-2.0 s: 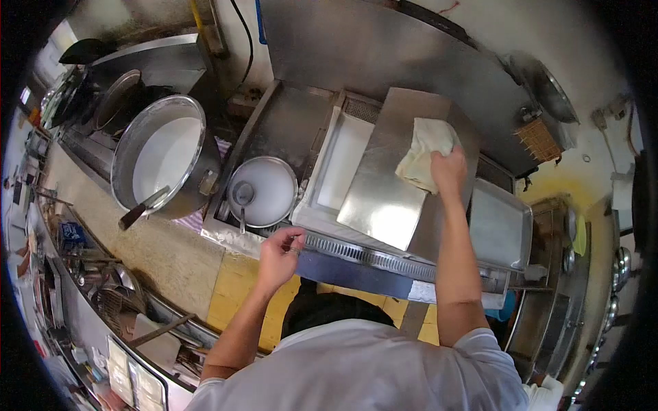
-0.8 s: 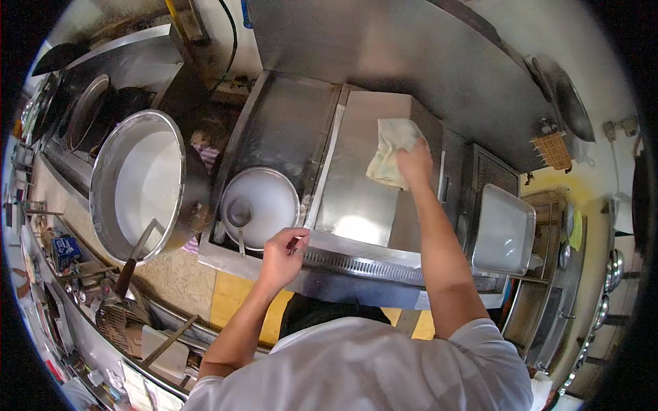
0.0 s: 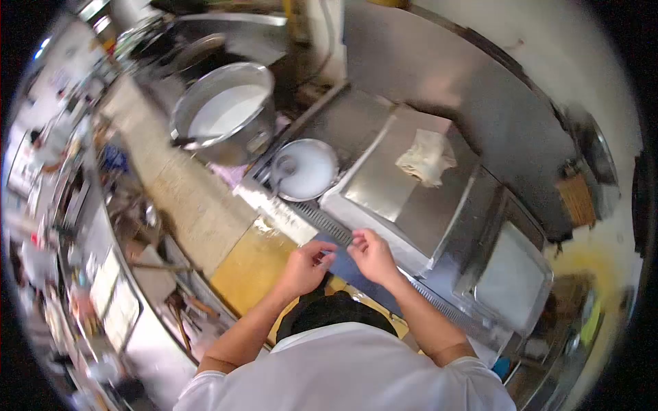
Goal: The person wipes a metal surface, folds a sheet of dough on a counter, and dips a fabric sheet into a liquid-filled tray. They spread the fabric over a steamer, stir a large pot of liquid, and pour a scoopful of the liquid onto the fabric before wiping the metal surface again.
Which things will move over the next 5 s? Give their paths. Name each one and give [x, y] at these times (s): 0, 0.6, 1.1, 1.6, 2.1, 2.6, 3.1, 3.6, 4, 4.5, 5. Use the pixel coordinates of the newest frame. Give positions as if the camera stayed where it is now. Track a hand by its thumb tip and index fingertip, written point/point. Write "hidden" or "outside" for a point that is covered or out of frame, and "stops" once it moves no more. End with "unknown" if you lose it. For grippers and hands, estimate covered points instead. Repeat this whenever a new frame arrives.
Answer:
white fabric sheet: hidden outside outside outside outside [242, 394] [336, 379] [462, 388] [564, 316] [523, 274] [518, 277]
left hand: [333, 256]/[334, 248] [266, 360]/[261, 353] outside outside outside outside outside/[300, 407] [520, 393]/[522, 385] [584, 288]/[600, 267] [501, 285]/[504, 280] [493, 293]/[487, 288]
right hand: [350, 248]/[356, 233] [280, 351]/[274, 340] [233, 404]/[228, 397] outside [204, 388]/[206, 389] [241, 348]/[243, 349] [384, 376]/[382, 376] [476, 368]/[482, 351] [568, 321]/[568, 322] [517, 302]/[522, 291] [512, 307]/[516, 296]

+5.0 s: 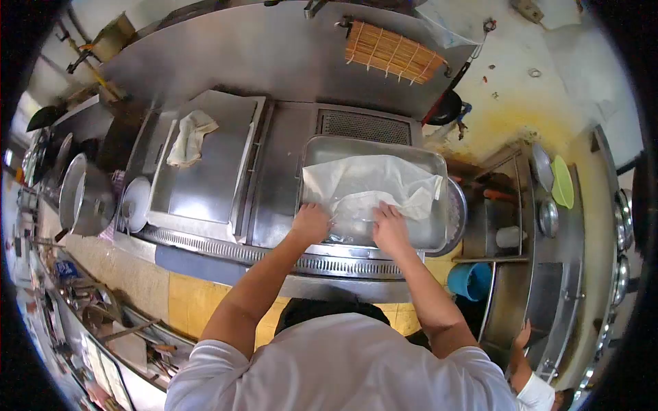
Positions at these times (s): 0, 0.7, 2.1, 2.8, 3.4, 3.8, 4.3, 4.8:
white fabric sheet: [370, 188] [354, 205] [348, 200] [363, 220] [358, 211] [369, 222] [373, 232] [348, 208]
left hand: [330, 223]/[323, 220] [340, 177]/[345, 165] [313, 160]/[324, 142] [341, 188]/[358, 176] [335, 228]/[327, 226] [376, 175]/[386, 166] [366, 195]/[383, 182] [334, 225]/[327, 224]
right hand: [377, 227]/[375, 211] [364, 212]/[356, 204] [384, 201]/[378, 198] [388, 195]/[384, 184] [386, 217]/[388, 213] [375, 181]/[366, 175] [369, 199]/[362, 187] [388, 217]/[387, 213]

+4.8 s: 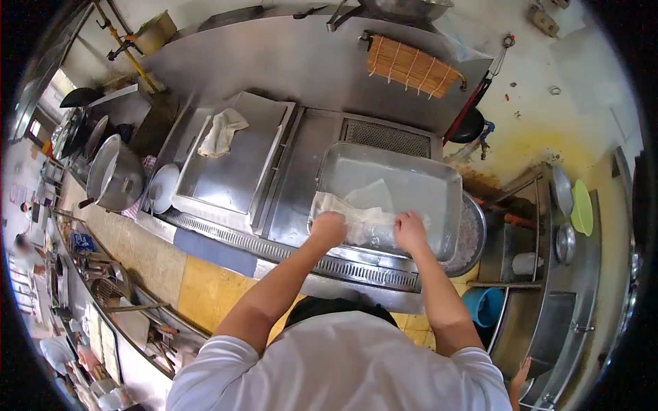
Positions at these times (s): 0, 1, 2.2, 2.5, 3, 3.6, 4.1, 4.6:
white fabric sheet: [362, 213] [365, 207] [376, 232] [369, 215] [371, 222] [372, 214] [369, 215] [365, 207]
left hand: [346, 227]/[340, 225] [351, 168]/[352, 160] [384, 187]/[389, 181] [337, 182]/[343, 171] [335, 204]/[335, 201] [360, 170]/[369, 162] [346, 177]/[356, 165] [344, 150]/[344, 143]
right hand: [399, 225]/[399, 222] [391, 211]/[387, 210] [385, 200]/[376, 195] [413, 216]/[409, 212] [411, 217]/[410, 212] [395, 211]/[390, 207] [388, 223]/[382, 215] [399, 222]/[394, 215]

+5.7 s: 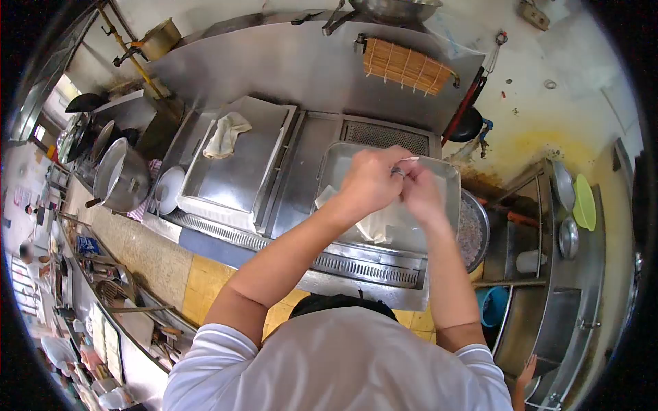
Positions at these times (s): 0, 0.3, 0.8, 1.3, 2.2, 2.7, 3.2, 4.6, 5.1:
white fabric sheet: [374, 221] [364, 206] [373, 224] [363, 207] [352, 207] [372, 222] [372, 211] [364, 213] [387, 206]
left hand: [406, 168]/[409, 156] [322, 155]/[322, 149] [366, 214]/[359, 211] [325, 164]/[323, 162] [318, 175]/[319, 170] [365, 204]/[363, 202] [342, 189]/[355, 177] [298, 179]/[296, 179] [405, 158]/[406, 145]
right hand: [399, 180]/[390, 174] [413, 215]/[413, 212] [406, 213]/[404, 211] [415, 217]/[411, 213] [400, 208]/[399, 205] [393, 209]/[390, 207] [404, 201]/[401, 194] [434, 209]/[432, 209] [422, 153]/[417, 130]

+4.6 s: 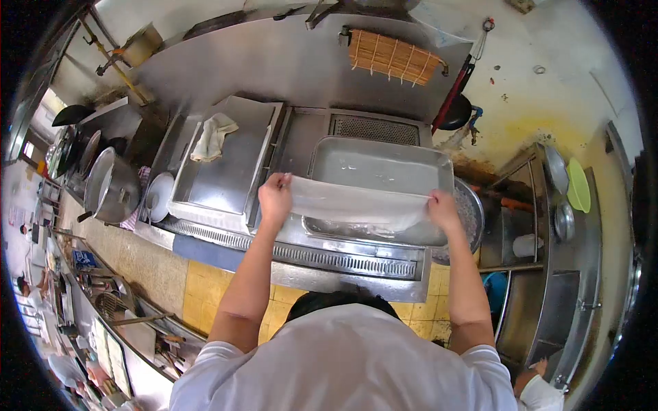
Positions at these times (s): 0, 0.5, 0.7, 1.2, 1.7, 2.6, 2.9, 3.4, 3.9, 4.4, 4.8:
white fabric sheet: [358, 208] [381, 198] [378, 205] [378, 216] [367, 217] [368, 214] [355, 192] [352, 201] [358, 209] [409, 196] [409, 190]
left hand: [289, 178]/[286, 178] [397, 150]/[398, 137] [402, 138]/[410, 130] [386, 161]/[396, 146] [338, 218]/[333, 216] [364, 158]/[377, 147] [320, 133]/[326, 125] [311, 161]/[325, 146] [337, 171]/[348, 160] [389, 215]/[375, 226] [315, 181]/[303, 181]
right hand: [428, 199]/[426, 199] [416, 144]/[409, 121] [391, 162]/[380, 152] [383, 172]/[377, 159] [400, 217]/[400, 216] [369, 173]/[366, 174] [402, 202]/[397, 196] [387, 195]/[381, 190] [379, 188]/[377, 181] [443, 145]/[439, 152] [545, 138]/[539, 135]

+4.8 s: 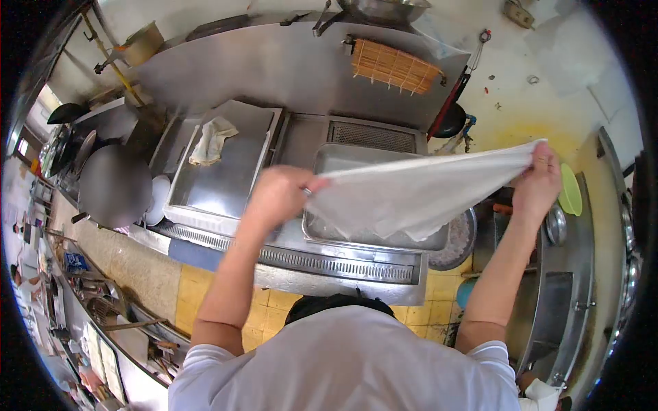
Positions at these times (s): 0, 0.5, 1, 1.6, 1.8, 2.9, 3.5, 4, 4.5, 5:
white fabric sheet: [411, 195] [388, 212] [382, 186] [380, 196] [371, 194] [371, 194] hidden hidden hidden hidden
left hand: [323, 185]/[311, 186] [306, 172]/[303, 172] [341, 208]/[350, 191] [330, 233]/[332, 224] [330, 246]/[331, 237] [193, 373]/[192, 373] [175, 391]/[176, 391] [151, 384]/[152, 385] [170, 408]/[174, 409] outside
right hand: [540, 145]/[534, 143] [498, 198]/[493, 201] [412, 220]/[412, 202] [396, 244]/[398, 246] [377, 244]/[377, 246] [190, 354]/[184, 347] [158, 373]/[153, 369] [132, 361]/[132, 360] [149, 392]/[150, 392] outside

